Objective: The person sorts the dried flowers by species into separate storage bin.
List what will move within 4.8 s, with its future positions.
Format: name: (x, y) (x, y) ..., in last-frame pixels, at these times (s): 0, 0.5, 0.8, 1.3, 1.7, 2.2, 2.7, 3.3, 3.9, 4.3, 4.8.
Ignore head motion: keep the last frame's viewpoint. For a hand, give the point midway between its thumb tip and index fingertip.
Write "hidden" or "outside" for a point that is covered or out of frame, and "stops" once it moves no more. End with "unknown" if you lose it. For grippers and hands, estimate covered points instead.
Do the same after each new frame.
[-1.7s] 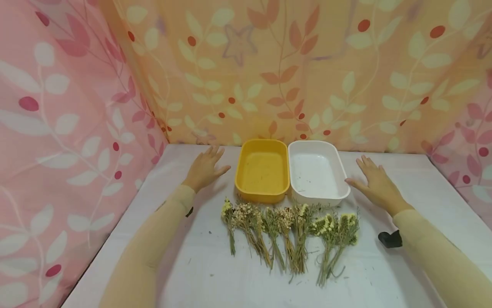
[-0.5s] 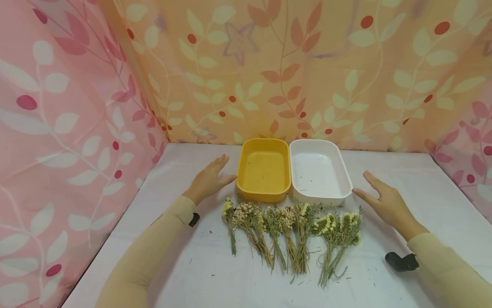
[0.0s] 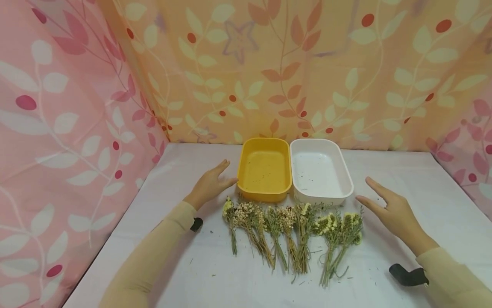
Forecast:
left hand: (233, 170) (235, 172) (236, 173) (238, 176) stops
right hand: (365, 187) (367, 196) (361, 202) (360, 216) (358, 223) (353, 235) (351, 246) (353, 249) (347, 253) (341, 251) (342, 250)

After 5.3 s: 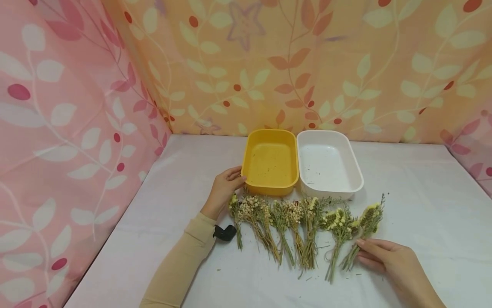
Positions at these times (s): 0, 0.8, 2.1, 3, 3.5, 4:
yellow dried flower bunch: (365, 233) (365, 220) (348, 189) (339, 167) (335, 157) (325, 154)
right hand: (358, 243) (357, 233) (343, 201) (336, 177) (333, 163) (322, 160)

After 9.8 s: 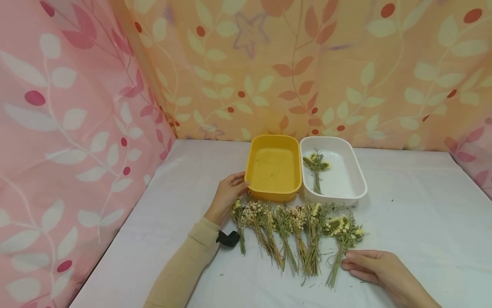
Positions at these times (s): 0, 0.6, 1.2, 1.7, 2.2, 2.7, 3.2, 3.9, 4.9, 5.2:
yellow dried flower bunch: (344, 242) (343, 239) (345, 238) (346, 239) (346, 236) (350, 233) (347, 220) (348, 196) (345, 166) (341, 162)
right hand: (347, 260) (346, 251) (349, 250) (351, 252) (347, 247) (350, 245) (348, 231) (351, 207) (345, 174) (342, 169)

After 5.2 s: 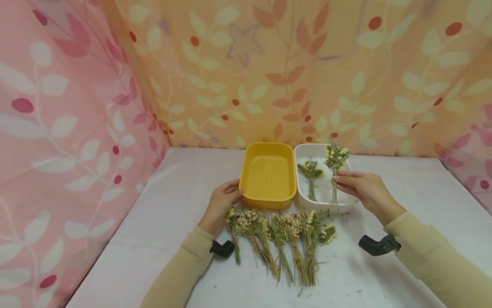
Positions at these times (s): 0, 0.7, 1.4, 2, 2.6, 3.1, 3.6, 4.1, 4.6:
yellow dried flower bunch: (335, 168) (324, 168) (319, 172) stops
right hand: (336, 175) (325, 174) (320, 178) (318, 181) (323, 182) (328, 186) (329, 204) (327, 226) (325, 239)

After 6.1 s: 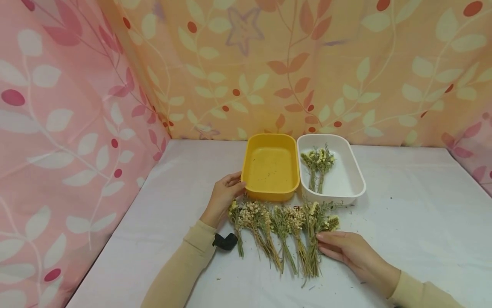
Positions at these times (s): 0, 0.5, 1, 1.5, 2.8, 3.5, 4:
yellow dried flower bunch with gray sprigs: (317, 224) (317, 224) (323, 225) (331, 225) (333, 198) (332, 176) (327, 163)
right hand: (317, 239) (314, 238) (319, 239) (323, 237) (327, 211) (329, 186) (326, 171)

